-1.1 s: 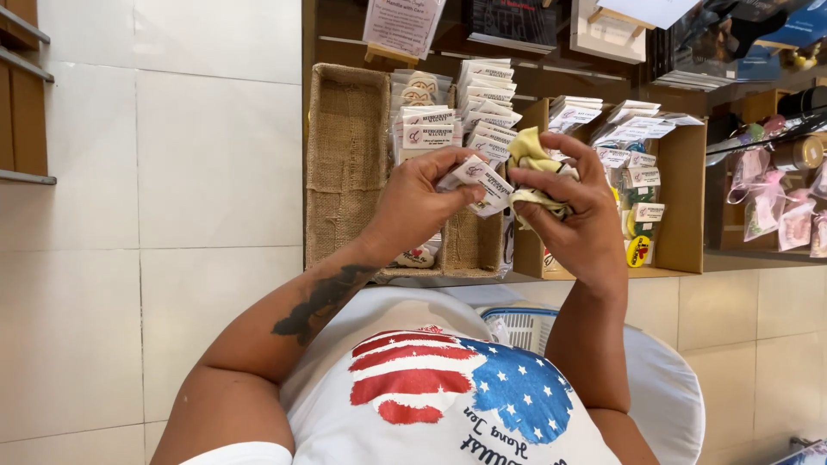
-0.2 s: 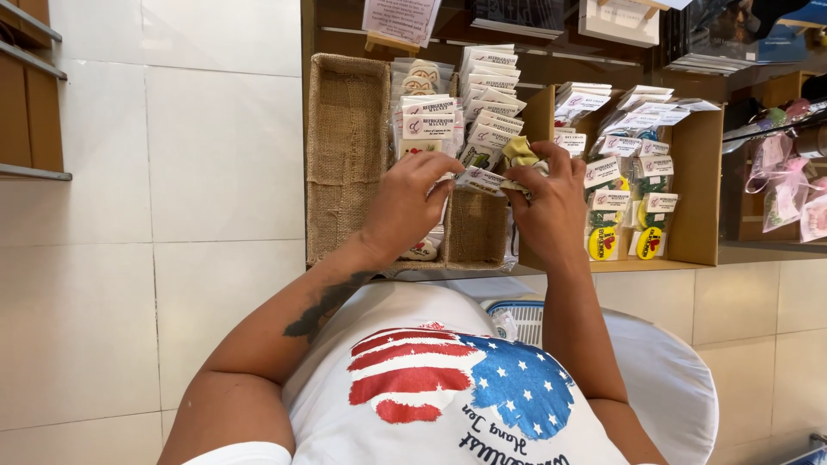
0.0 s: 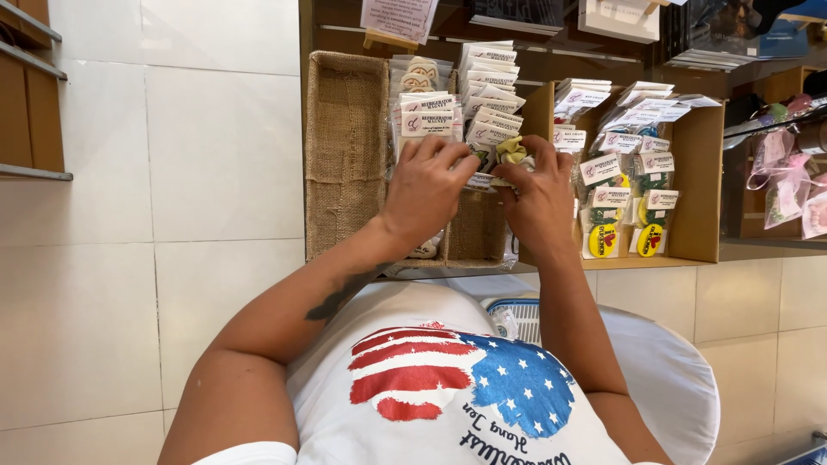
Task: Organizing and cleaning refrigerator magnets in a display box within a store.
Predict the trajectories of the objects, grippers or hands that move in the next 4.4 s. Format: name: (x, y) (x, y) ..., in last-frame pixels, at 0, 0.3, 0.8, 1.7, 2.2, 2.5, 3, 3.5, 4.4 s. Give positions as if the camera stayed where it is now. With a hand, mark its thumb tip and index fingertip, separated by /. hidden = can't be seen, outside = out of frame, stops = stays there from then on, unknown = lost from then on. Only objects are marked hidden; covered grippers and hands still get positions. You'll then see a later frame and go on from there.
crumpled yellow cloth: (512, 155) (509, 152) (539, 157) (505, 182) (516, 180) (512, 179) (516, 176) (455, 179) (536, 179)
packaged pineapple Bukidnon magnet: (426, 129) (426, 129) (426, 129) (426, 129) (447, 118) (462, 136) (452, 138) (464, 139) (487, 161)
left hand: (458, 165)/(476, 164) (471, 156)/(472, 157) (463, 171)/(470, 166) (430, 146)/(427, 112) (419, 143)/(424, 137) (437, 136)/(440, 130) (428, 166)/(416, 121) (431, 177)/(443, 139) (448, 182)/(452, 137)
right hand: (498, 185)/(499, 178) (494, 182)/(494, 174) (517, 183)/(520, 163) (486, 192)/(489, 171) (496, 188)/(499, 167) (493, 188)/(498, 165) (503, 187)/(523, 149) (438, 196)/(446, 160) (520, 180)/(518, 167)

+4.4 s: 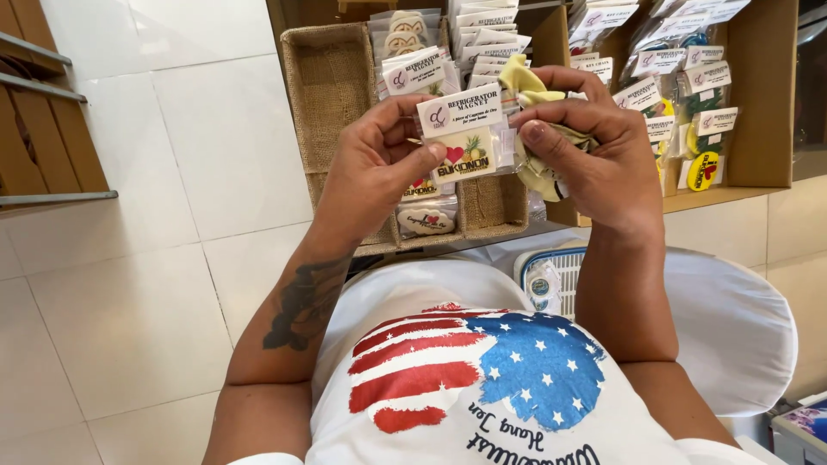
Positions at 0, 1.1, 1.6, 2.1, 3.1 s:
crumpled yellow cloth: (540, 129) (564, 139) (553, 105) (524, 117) (555, 133)
packaged pineapple Bukidnon magnet: (463, 133) (456, 145) (501, 138) (497, 141) (489, 135)
left hand: (440, 156)/(436, 103) (430, 186)/(416, 132) (478, 149)/(492, 132) (462, 152)/(480, 126) (465, 117)/(471, 83)
right hand: (522, 134)/(516, 121) (537, 176)/(540, 153) (525, 147)/(528, 125) (513, 154)/(506, 132) (536, 158)/(538, 135)

